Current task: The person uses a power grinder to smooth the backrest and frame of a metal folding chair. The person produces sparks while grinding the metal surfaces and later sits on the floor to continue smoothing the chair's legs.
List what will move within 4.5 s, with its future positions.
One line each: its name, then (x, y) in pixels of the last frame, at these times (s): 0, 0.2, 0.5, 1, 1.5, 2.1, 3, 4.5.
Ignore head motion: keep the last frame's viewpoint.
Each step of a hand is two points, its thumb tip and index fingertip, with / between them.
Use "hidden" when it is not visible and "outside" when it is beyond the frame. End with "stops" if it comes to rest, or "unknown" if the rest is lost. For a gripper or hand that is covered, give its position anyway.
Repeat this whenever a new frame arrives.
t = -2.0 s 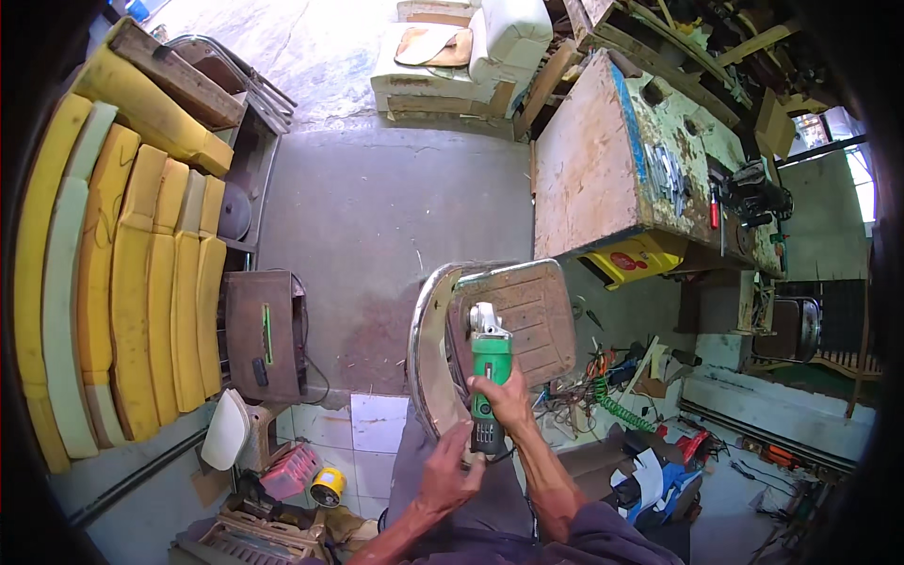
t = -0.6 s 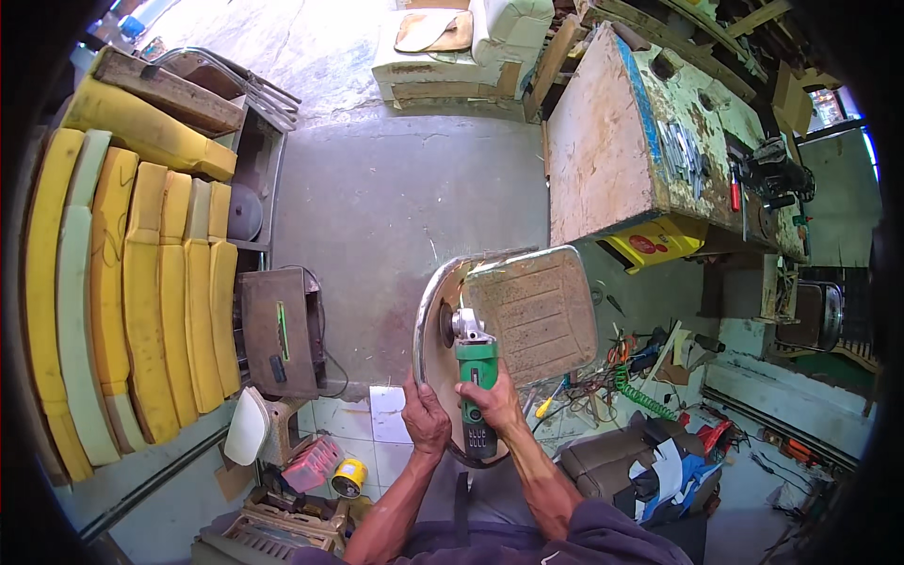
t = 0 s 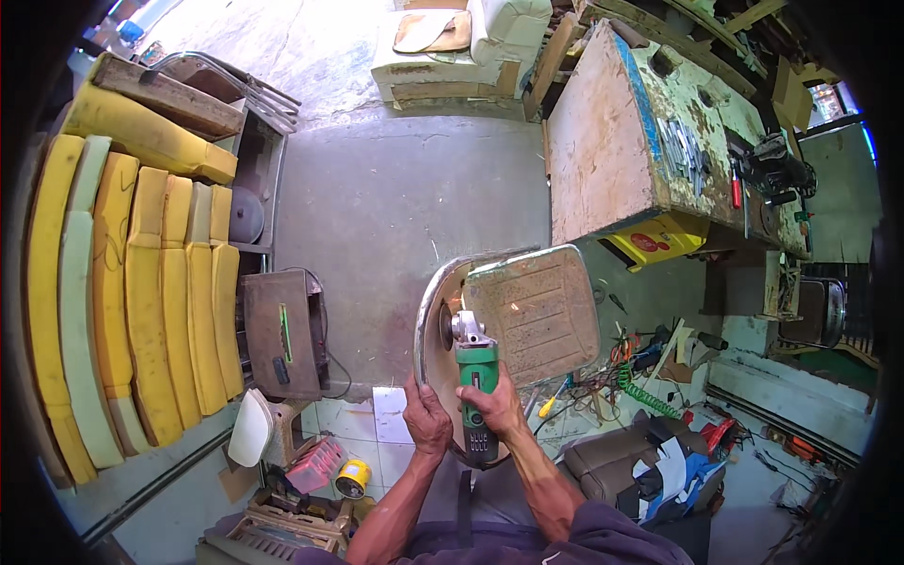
left hand: (425, 384)/(416, 369) (425, 384)/(414, 369) (449, 385)/(418, 367) (451, 385)/(417, 367) (452, 385)/(417, 367) (452, 384)/(417, 366) (442, 384)/(418, 371) (440, 385)/(411, 362)

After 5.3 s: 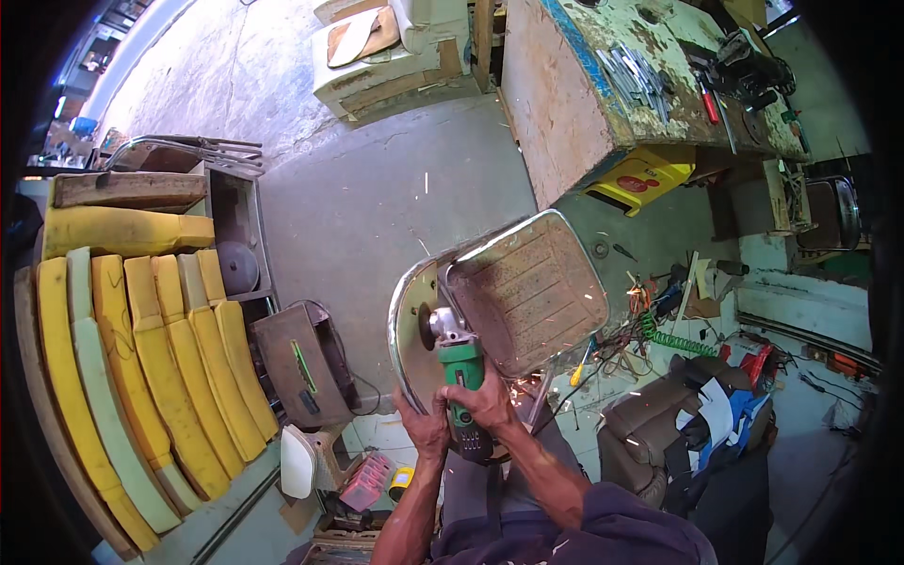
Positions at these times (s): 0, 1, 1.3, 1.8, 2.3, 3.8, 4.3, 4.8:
green angle grinder: (463, 373) (464, 369) (463, 373) (460, 372) (460, 370) (466, 348) stops
right hand: (445, 389)/(463, 361) (448, 387)/(475, 353) (448, 393)/(475, 353) (440, 393)/(465, 360) (444, 391)/(463, 353) (449, 363)/(472, 339) stops

